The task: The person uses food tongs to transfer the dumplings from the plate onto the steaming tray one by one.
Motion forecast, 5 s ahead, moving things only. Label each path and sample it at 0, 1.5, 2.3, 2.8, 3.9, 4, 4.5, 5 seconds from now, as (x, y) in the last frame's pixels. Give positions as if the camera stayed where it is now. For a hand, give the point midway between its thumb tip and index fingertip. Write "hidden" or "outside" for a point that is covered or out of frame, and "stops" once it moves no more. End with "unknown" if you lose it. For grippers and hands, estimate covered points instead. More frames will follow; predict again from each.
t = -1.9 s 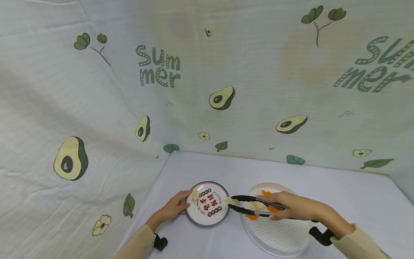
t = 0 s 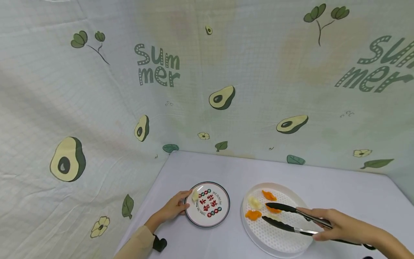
black-tipped metal tongs: (296, 220) (221, 202) (211, 208) (211, 210) (224, 206) (228, 206) (261, 208) (286, 215)
pale yellow dumpling: (195, 195) (195, 195) (195, 195) (196, 194) (207, 191) (212, 190) (242, 189) (267, 193)
right hand: (309, 225) (226, 205) (214, 212) (213, 215) (229, 213) (234, 214) (267, 218) (295, 226)

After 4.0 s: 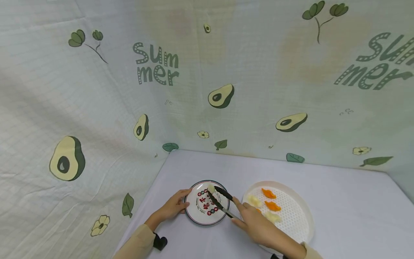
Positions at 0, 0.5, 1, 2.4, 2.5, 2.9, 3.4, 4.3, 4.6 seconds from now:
black-tipped metal tongs: (228, 204) (261, 206) (285, 213) (306, 225) (305, 225) (306, 223) (287, 212) (226, 216) (218, 214)
pale yellow dumpling: (212, 189) (242, 188) (266, 191) (287, 205) stops
right hand: (233, 212) (267, 216) (294, 223) (315, 237) (315, 237) (316, 235) (297, 224) (233, 223) (224, 221)

